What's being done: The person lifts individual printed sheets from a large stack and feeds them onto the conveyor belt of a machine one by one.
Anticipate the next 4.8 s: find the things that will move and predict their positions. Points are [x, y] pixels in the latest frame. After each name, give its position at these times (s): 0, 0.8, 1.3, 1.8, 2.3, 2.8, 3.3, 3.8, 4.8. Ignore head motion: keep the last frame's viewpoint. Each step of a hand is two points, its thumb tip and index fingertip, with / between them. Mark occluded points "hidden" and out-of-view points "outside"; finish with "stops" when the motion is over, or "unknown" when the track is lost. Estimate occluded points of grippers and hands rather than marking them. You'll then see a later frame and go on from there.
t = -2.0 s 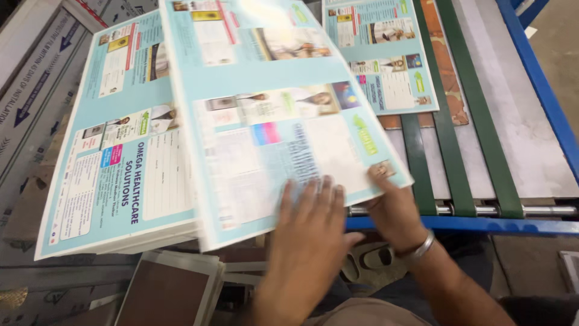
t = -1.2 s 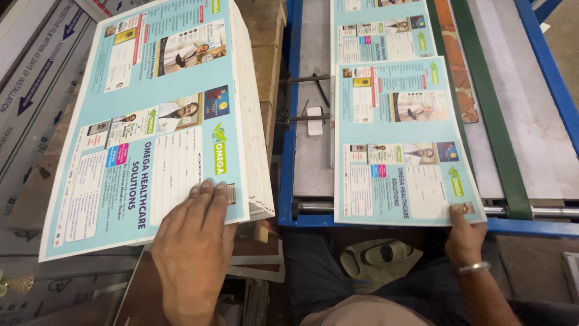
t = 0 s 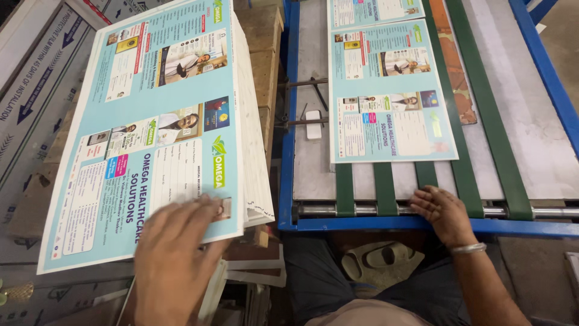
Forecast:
light blue printed sheet: [152, 109] [241, 95] [393, 116] [394, 137] [388, 108] [379, 73] stops
light blue printed sheet: hidden [110, 112] [150, 99] [153, 98] [150, 101] [147, 110] [233, 92] [401, 97] [396, 135]
light blue printed sheet: hidden hidden hidden hidden hidden hidden [99, 112] [151, 101] [160, 109]
left hand: [223, 233]/[210, 199] [346, 235]/[328, 188] [228, 217]/[219, 185] [222, 230]/[219, 198] [234, 233]/[220, 197] [223, 245]/[214, 207] [309, 214]/[309, 176] [236, 227]/[219, 193] [225, 225]/[220, 196]
right hand: [434, 187]/[424, 188] [376, 167]/[365, 159] [460, 173]/[467, 169] [461, 211]/[464, 205] [446, 167]/[450, 166] [444, 182]/[435, 182] [370, 201]/[348, 183] [438, 170]/[443, 163] [445, 210]/[451, 200]

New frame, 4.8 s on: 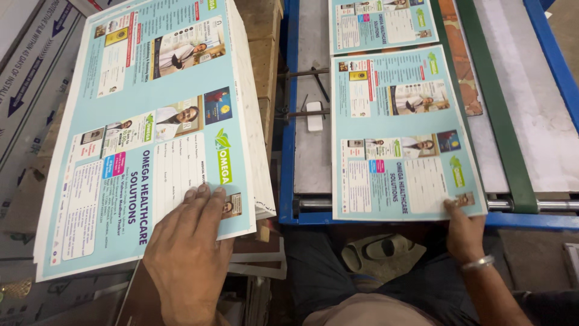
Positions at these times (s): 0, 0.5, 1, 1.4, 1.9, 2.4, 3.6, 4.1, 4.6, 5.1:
light blue printed sheet: [400, 127] [397, 96] [380, 64] [380, 64] [380, 64] [380, 64] [380, 64] hidden hidden hidden
light blue printed sheet: [152, 101] [148, 101] [127, 96] [233, 81] [404, 106] [402, 144] [367, 29] stops
light blue printed sheet: hidden hidden [206, 154] [206, 154] [137, 93] [147, 97] [137, 105] [221, 86] [395, 105] [400, 142]
light blue printed sheet: hidden hidden hidden hidden hidden hidden hidden [81, 116] [135, 91] [136, 98]
left hand: [224, 221]/[218, 192] [226, 225]/[216, 194] [162, 223]/[167, 186] [347, 241]/[324, 196] [223, 220]/[208, 184] [225, 229]/[213, 189] [192, 229]/[187, 189] [330, 255]/[313, 207] [222, 216]/[211, 192] [223, 230]/[210, 194]
right hand: [447, 202]/[453, 191] [443, 158]/[439, 155] [420, 177]/[408, 171] [366, 184]/[357, 170] [462, 172]/[472, 167] [464, 224]/[466, 219] [433, 186]/[425, 179] [353, 197]/[336, 178] [460, 169]/[464, 165] [468, 221]/[470, 215]

